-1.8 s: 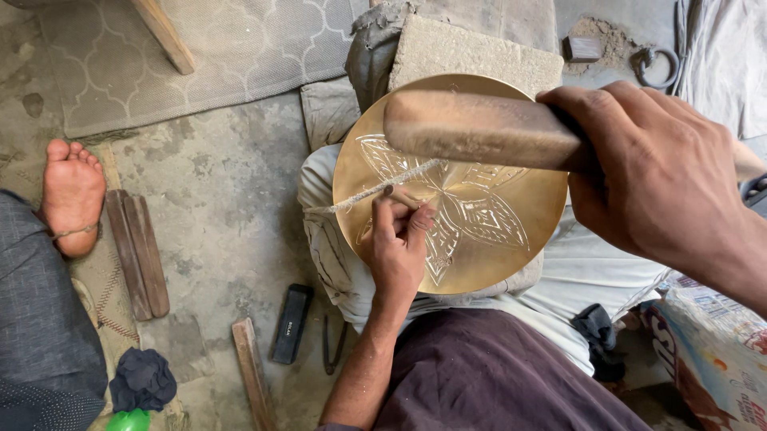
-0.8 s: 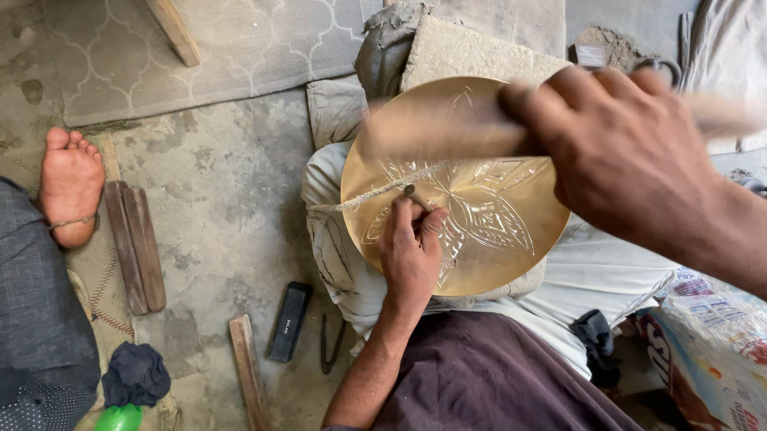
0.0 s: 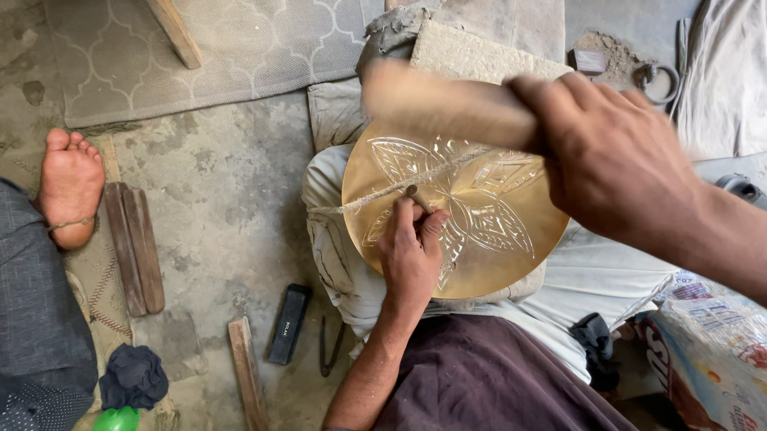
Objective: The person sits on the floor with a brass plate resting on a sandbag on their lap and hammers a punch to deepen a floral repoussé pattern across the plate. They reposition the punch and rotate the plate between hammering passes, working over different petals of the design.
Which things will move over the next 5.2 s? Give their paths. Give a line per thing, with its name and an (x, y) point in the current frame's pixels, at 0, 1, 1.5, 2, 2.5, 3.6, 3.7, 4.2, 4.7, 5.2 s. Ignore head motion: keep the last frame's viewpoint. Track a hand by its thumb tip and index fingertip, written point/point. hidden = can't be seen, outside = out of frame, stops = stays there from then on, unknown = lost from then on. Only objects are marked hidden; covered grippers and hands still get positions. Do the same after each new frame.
wooden mallet stick: (521, 120) (522, 122) (564, 129) (541, 133) (507, 115) (525, 139) (552, 125) (554, 131) (556, 134) (503, 114)
right hand: (556, 119)/(527, 78) (548, 144)/(528, 88) (555, 129)/(516, 103) (552, 132)/(516, 97) (545, 144)/(523, 93) (528, 129)/(500, 98) (523, 127)/(488, 105) (546, 124)/(509, 102) (528, 136)/(501, 109) (534, 140)/(528, 86)

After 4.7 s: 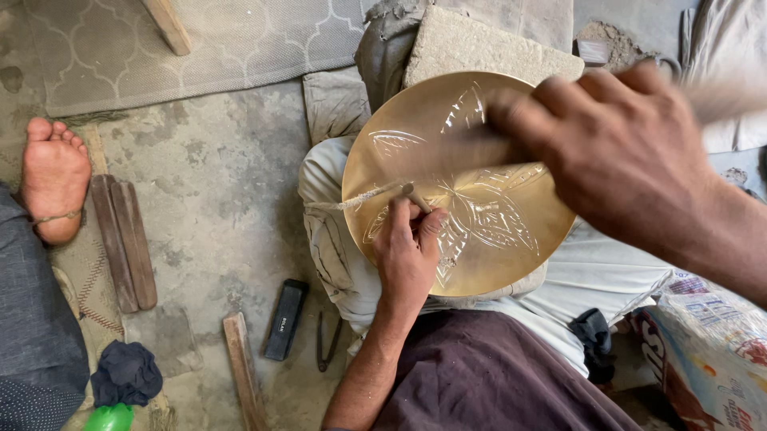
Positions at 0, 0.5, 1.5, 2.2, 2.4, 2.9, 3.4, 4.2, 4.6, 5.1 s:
wooden mallet stick: (563, 129) (509, 108) (532, 124) (501, 110) (522, 127) (520, 126) (523, 130) (498, 110) (546, 127) (525, 124)
right hand: (535, 131)/(507, 103) (541, 135)/(537, 78) (543, 126)/(515, 98) (550, 133)/(520, 71) (540, 130)/(511, 80) (554, 134)/(523, 83) (552, 134)/(524, 91) (542, 133)/(515, 69) (542, 132)/(503, 101) (549, 137)/(508, 86)

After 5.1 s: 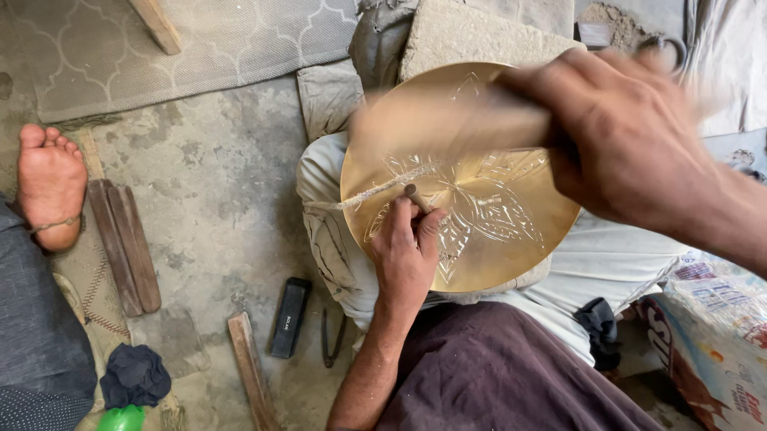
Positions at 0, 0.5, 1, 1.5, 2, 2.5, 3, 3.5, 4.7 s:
wooden mallet stick: (527, 117) (547, 121) (550, 117) (558, 119) (576, 123) (698, 178) (579, 318) (581, 324) (664, 240)
small metal punch: (418, 198) (416, 199) (416, 199) (415, 200) (420, 203) (295, 214) (301, 186) (306, 173) (474, 197)
brass plate with floral pattern: (459, 177) (459, 177) (459, 177) (459, 177) (459, 177) (459, 177) (454, 180) (479, 184) (460, 184)
thin white rope: (413, 175) (413, 175) (413, 175) (413, 175) (413, 175) (413, 175) (466, 149) (480, 137) (432, 141)
left hand: (443, 211)/(422, 201) (442, 211)/(420, 208) (443, 212)/(419, 205) (442, 213)/(419, 208) (441, 212)/(418, 201) (330, 216)/(310, 212) (326, 183)/(311, 169) (334, 169)/(317, 156) (480, 218)/(485, 184)
right hand: (552, 126)/(508, 75) (538, 129)/(500, 92) (540, 126)/(506, 90) (546, 125)/(509, 95) (572, 121)/(514, 102) (620, 222)/(663, 195) (553, 223)/(545, 205) (549, 66)/(557, 66) (591, 281)/(635, 236)

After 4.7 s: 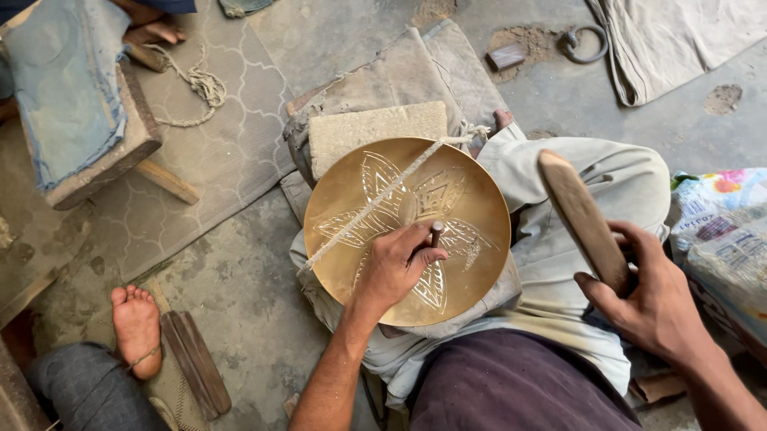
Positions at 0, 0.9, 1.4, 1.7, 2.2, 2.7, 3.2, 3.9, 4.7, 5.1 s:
wooden mallet stick: (592, 230) (575, 204) (583, 224) (568, 216) (579, 221) (581, 219) (559, 223) (567, 239) (563, 230) (573, 236)
left hand: (447, 251)/(440, 220) (438, 253)/(445, 229) (429, 254)/(441, 234) (433, 255)/(444, 232) (432, 256)/(441, 236) (424, 257)/(449, 229) (437, 255)/(447, 232) (431, 253)/(447, 230) (431, 253)/(451, 228) (423, 255)/(444, 235)
right hand: (584, 277)/(615, 218) (564, 244)/(571, 203) (579, 241)/(569, 204) (561, 253)/(564, 216) (582, 246)/(572, 201) (570, 253)/(582, 212) (577, 252)/(578, 207) (578, 265)/(562, 221) (588, 257)/(586, 214) (582, 266)/(570, 218)

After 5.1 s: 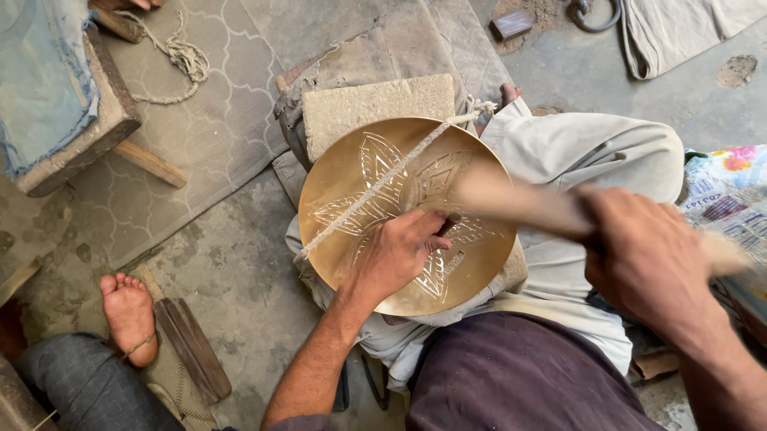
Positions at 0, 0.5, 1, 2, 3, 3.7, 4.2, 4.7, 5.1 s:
wooden mallet stick: (590, 221) (577, 223) (574, 223) (572, 227) (579, 214) (566, 203) (574, 229) (555, 209) (581, 197)
left hand: (424, 239)/(447, 218) (423, 238)/(448, 215) (440, 241)/(443, 216) (434, 240)/(440, 220) (425, 241)/(436, 220) (427, 244)/(437, 221) (436, 243)/(438, 220) (433, 245)/(437, 221) (421, 245)/(437, 217)
right hand: (589, 248)/(579, 200) (589, 237)/(576, 196) (581, 240)/(558, 193) (576, 239)/(564, 196) (585, 234)/(569, 186) (571, 237)/(583, 183) (581, 238)/(563, 202) (568, 247)/(567, 199) (572, 233)/(589, 187)

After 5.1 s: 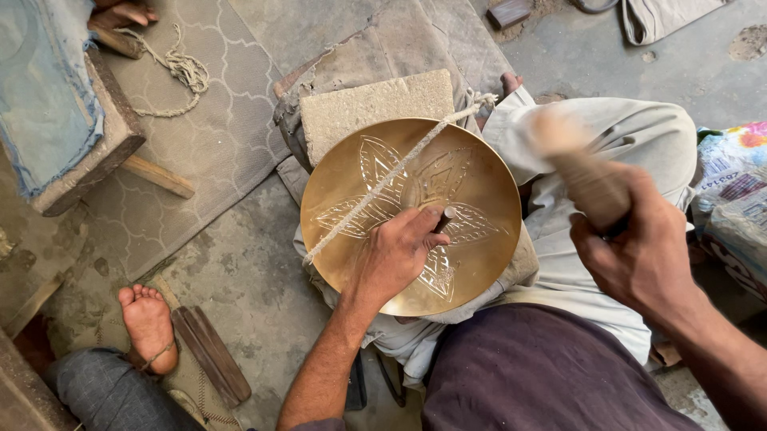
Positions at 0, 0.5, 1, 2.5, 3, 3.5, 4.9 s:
wooden mallet stick: (590, 180) (591, 168) (623, 156) (638, 182) (644, 189) (602, 133) (624, 118)
small metal punch: (442, 221) (446, 218) (439, 216) (383, 303) (411, 197) (450, 193) (454, 193)
left hand: (429, 238)/(443, 209) (439, 234)/(445, 205) (436, 232)/(444, 206) (407, 300)/(394, 296) (435, 206)/(415, 187) (460, 214)/(450, 179) (458, 217)/(449, 186)
right hand: (582, 216)/(597, 169) (568, 220)/(584, 171) (576, 211)/(606, 163) (600, 193)/(628, 174) (609, 209)/(626, 190) (610, 185)/(619, 118) (604, 164)/(628, 113)

